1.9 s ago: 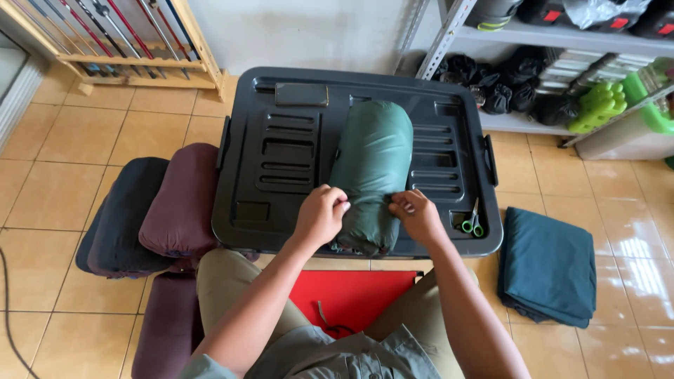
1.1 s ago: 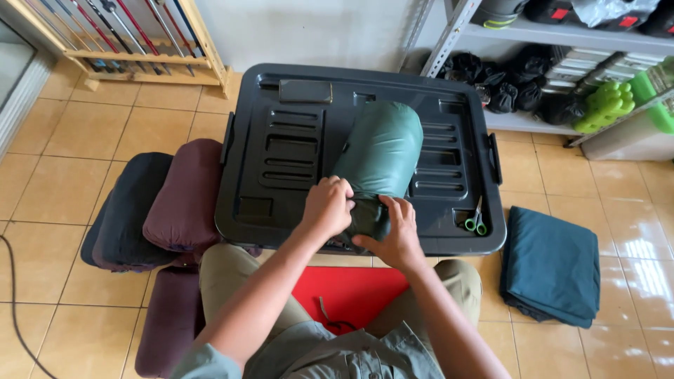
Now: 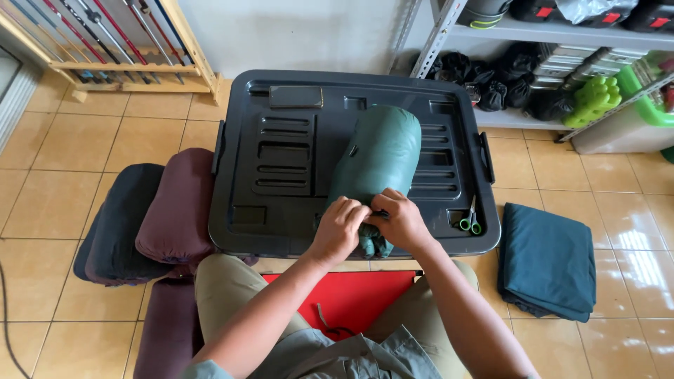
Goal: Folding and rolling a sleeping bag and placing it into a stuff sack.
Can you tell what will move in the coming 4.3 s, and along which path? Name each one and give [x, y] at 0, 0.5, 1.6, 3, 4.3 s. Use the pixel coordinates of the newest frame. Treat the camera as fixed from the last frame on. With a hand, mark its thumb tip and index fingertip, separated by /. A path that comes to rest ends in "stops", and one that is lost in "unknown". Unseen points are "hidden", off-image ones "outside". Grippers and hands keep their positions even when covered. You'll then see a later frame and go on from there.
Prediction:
green stuff sack with sleeping bag: [377, 175] [382, 173] [376, 171] [345, 169] [385, 176]
left hand: [361, 213]/[367, 216] [366, 222]/[363, 215] [353, 230]/[354, 234] [390, 235]/[388, 234] [372, 234]/[365, 234]
right hand: [365, 222]/[377, 212] [399, 219]/[400, 209] [386, 235]/[392, 207] [376, 222]/[392, 197] [364, 254]/[394, 205]

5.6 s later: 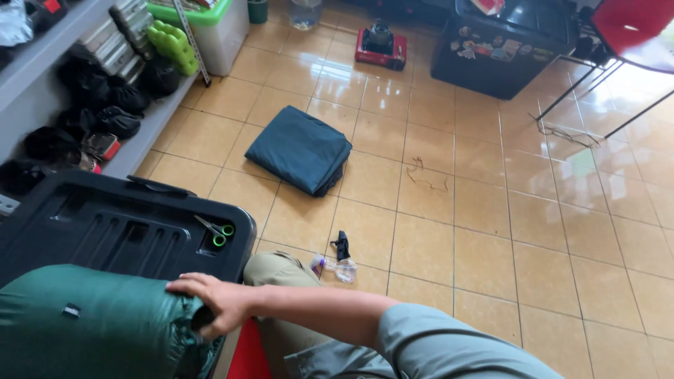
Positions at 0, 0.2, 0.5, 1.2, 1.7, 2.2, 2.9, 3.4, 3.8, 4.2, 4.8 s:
green stuff sack with sleeping bag: [100, 324] [85, 328] [82, 332] [68, 322] [69, 325] [64, 322] [67, 327] [71, 321] [78, 318] [70, 323] [84, 313]
right hand: [203, 340]/[167, 285] [195, 375]/[150, 300] [178, 308]/[173, 284] [182, 279]/[189, 274] [276, 325]/[295, 318] [211, 269]/[227, 281] [260, 323]/[263, 318] [275, 322]/[271, 326] [285, 317]/[297, 316] [274, 319]/[293, 315] [239, 333]/[221, 305]

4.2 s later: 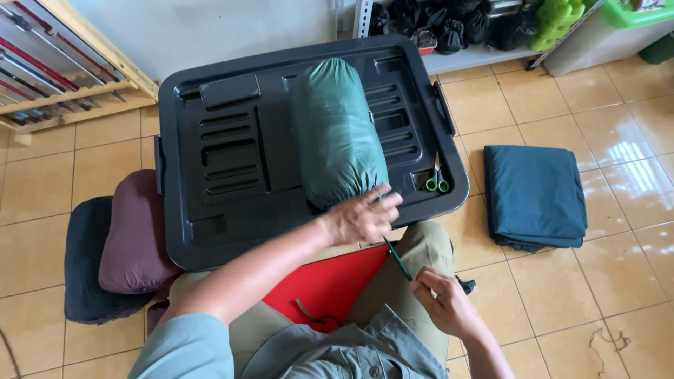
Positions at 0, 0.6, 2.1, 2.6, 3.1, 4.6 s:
green stuff sack with sleeping bag: [338, 134] [344, 136] [323, 197] [309, 194] [322, 194] outside
left hand: [387, 226]/[388, 225] [358, 192]/[352, 190] [241, 183]/[242, 174] [287, 163]/[280, 145] [282, 155]/[270, 144] outside
right hand: [413, 282]/[425, 297] [378, 253]/[389, 225] [373, 192]/[383, 181] [346, 170]/[348, 143] [362, 153]/[363, 135] [290, 259]/[281, 226]

